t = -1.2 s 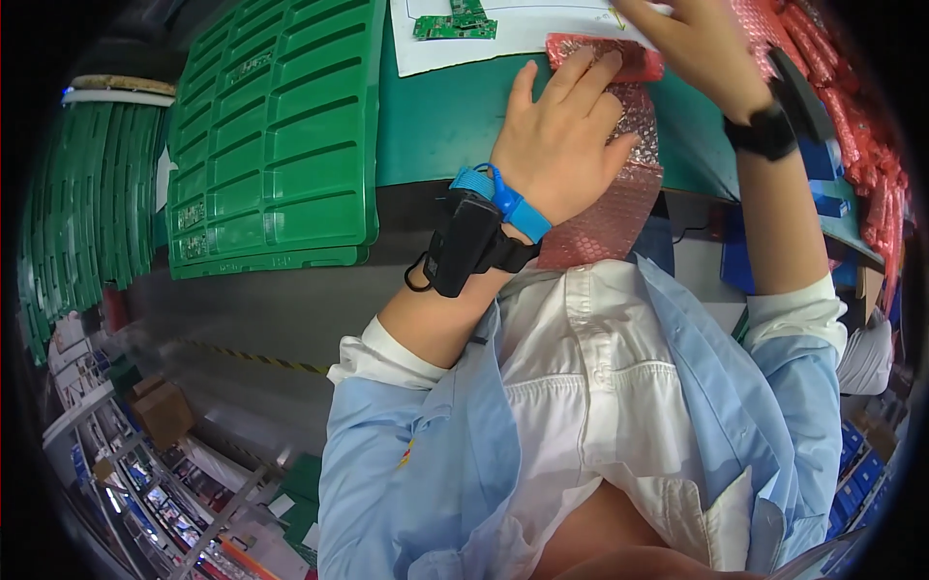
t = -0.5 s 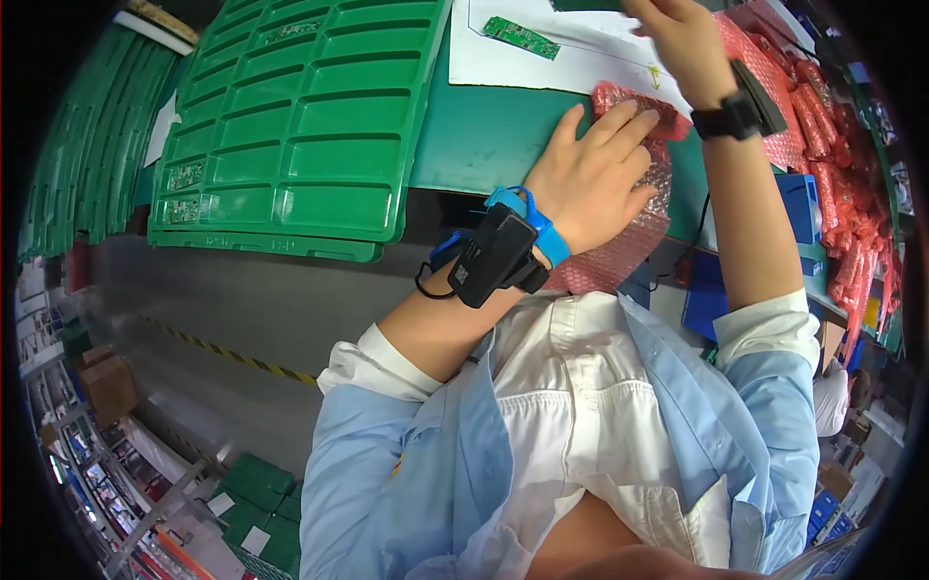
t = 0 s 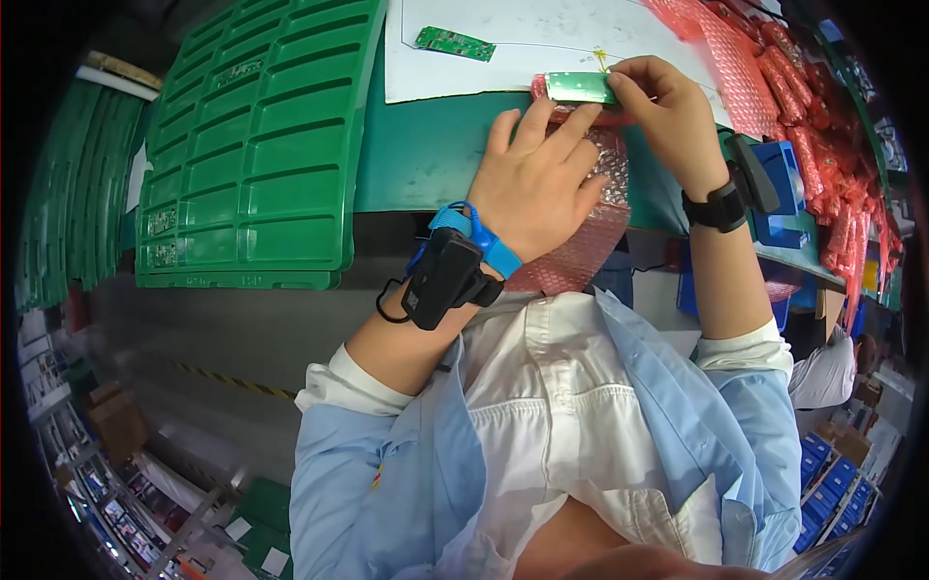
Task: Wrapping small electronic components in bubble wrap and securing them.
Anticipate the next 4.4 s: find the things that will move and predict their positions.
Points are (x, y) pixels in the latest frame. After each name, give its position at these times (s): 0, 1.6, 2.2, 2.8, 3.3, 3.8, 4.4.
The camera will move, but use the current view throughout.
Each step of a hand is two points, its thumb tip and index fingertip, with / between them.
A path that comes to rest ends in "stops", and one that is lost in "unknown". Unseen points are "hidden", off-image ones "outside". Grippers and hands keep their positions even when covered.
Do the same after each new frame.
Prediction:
small green circuit board: (579, 88) (608, 83) (573, 92) (573, 98) (580, 100) (581, 90) (584, 103)
left hand: (599, 180)/(583, 160) (588, 178)/(578, 157) (587, 178)/(581, 148) (580, 174)/(574, 154) (579, 176)/(579, 158) (573, 165)/(577, 143) (574, 167)/(578, 147)
right hand: (613, 77)/(607, 74) (619, 92)/(625, 68) (603, 113)/(607, 86) (601, 94)/(584, 79) (602, 95)/(572, 83) (603, 91)/(576, 83) (601, 99)/(585, 82)

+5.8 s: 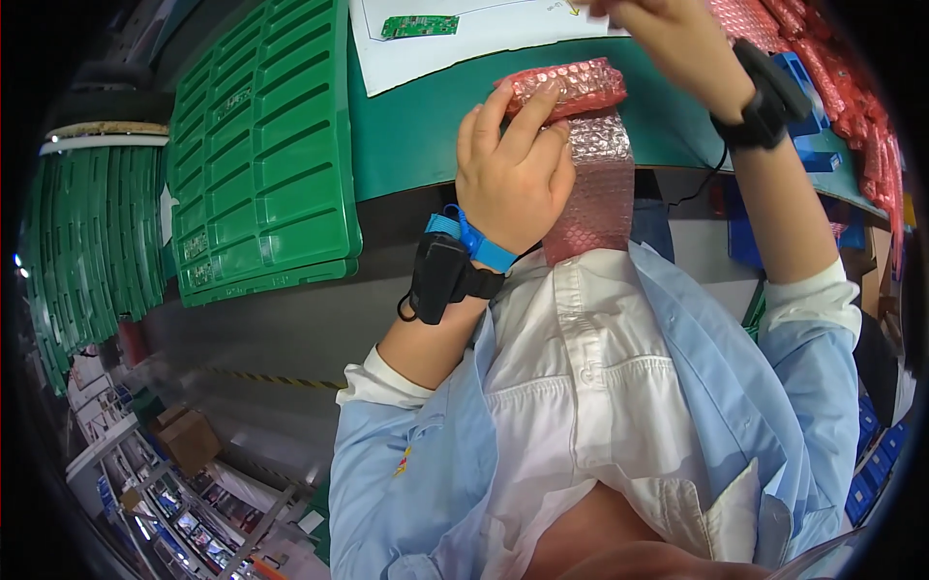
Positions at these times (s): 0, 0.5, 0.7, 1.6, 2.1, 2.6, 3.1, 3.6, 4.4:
pink bubble wrap: (588, 128) (588, 127) (587, 125) (591, 136) (589, 140) (581, 142) (575, 131) (554, 131) (556, 120)
small green circuit board: (421, 26) (428, 25) (459, 6) (585, 63) (570, 81) (572, 96) (566, 98) hidden hidden
left hand: (564, 145)/(561, 134) (566, 145)/(560, 136) (567, 143)/(560, 138) (564, 147)/(559, 138) (563, 149)/(558, 139) (556, 160)/(557, 133) (548, 156)/(560, 124) (531, 141)/(533, 113) (554, 180)/(542, 138)
right hand: (598, 27)/(577, 15) (439, 36)/(459, 15) (492, 20)/(507, 12) (600, 77)/(590, 43) (593, 87)/(588, 51) (594, 101)/(589, 72) (569, 118)/(556, 77) (539, 128)/(547, 67) (556, 92)/(545, 61)

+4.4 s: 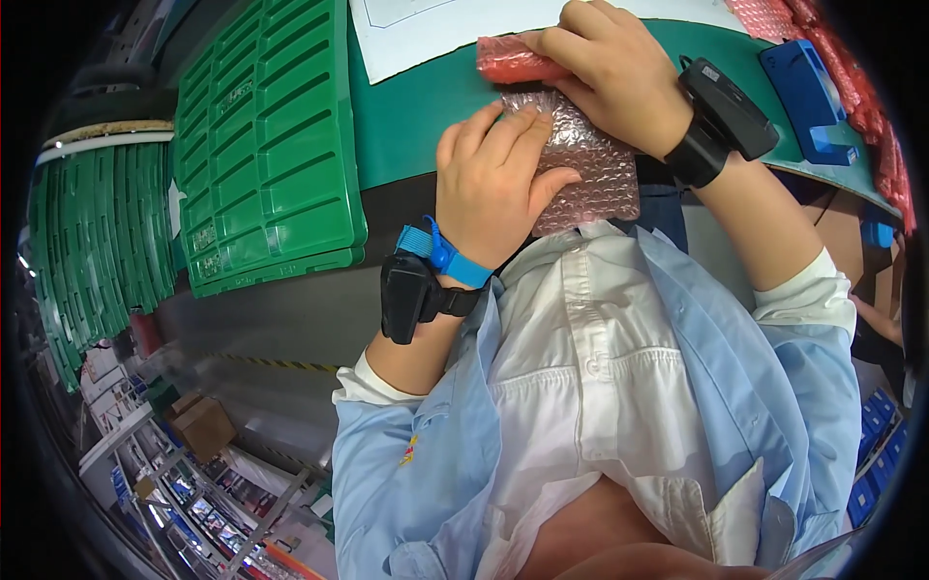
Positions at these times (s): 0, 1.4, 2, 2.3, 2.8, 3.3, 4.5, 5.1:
pink bubble wrap: (559, 104) (562, 122) (544, 119) (540, 128) (553, 180) (596, 91) (555, 82) (555, 82)
left hand: (560, 166)/(546, 123) (544, 139)/(545, 134) (516, 100)/(474, 73) (505, 112)/(485, 95) (537, 141)/(480, 100) (637, 186)/(604, 111) (546, 112)/(548, 82) (550, 115)/(553, 86)
right hand: (558, 76)/(544, 45) (580, 132)/(564, 85) (566, 132)/(564, 94) (561, 138)/(562, 101) (561, 163)/(547, 135) (644, 104)/(618, 73) (808, 117)/(815, 100) unknown

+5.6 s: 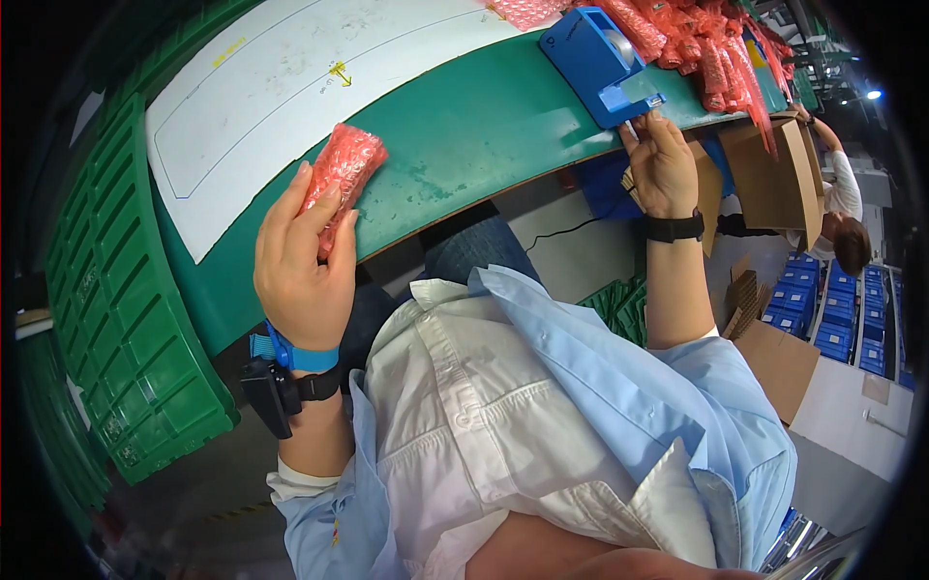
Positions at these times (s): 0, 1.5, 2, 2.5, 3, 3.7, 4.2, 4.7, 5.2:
pink bubble wrap: (340, 183) (346, 165) (347, 168) (344, 175) (342, 168) (417, 258) (424, 299) (398, 291) (414, 312)
left hand: (343, 215)/(333, 189) (361, 204)/(348, 185) (360, 204)/(351, 174) (356, 203)/(338, 152) (349, 194)/(311, 157) (428, 298)/(394, 241) (430, 312)/(392, 256) (442, 331)/(412, 267) (346, 278)/(418, 255)
right hand: (654, 113)/(645, 109) (361, 184)/(361, 103) (365, 181)/(365, 108) (365, 189)/(349, 108) (382, 183)/(353, 108) (417, 307)/(371, 223) (411, 334)/(374, 267) (443, 353)/(388, 246) (434, 343)/(365, 213)

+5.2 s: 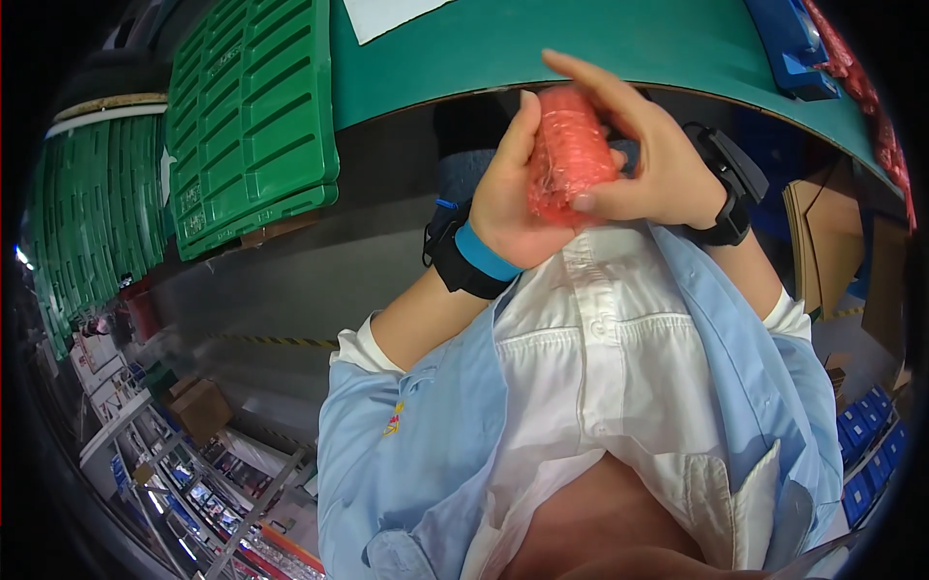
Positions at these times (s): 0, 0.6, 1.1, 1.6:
pink bubble wrap: (569, 157) (554, 158) (533, 149) (640, 79)
left hand: (514, 98)/(593, 109) (487, 104)/(553, 111) (504, 119)/(531, 104) (602, 99)/(585, 27)
right hand: (579, 191)/(554, 51) (564, 191)/(532, 125) (571, 212)/(552, 106) (637, 125)/(657, 44)

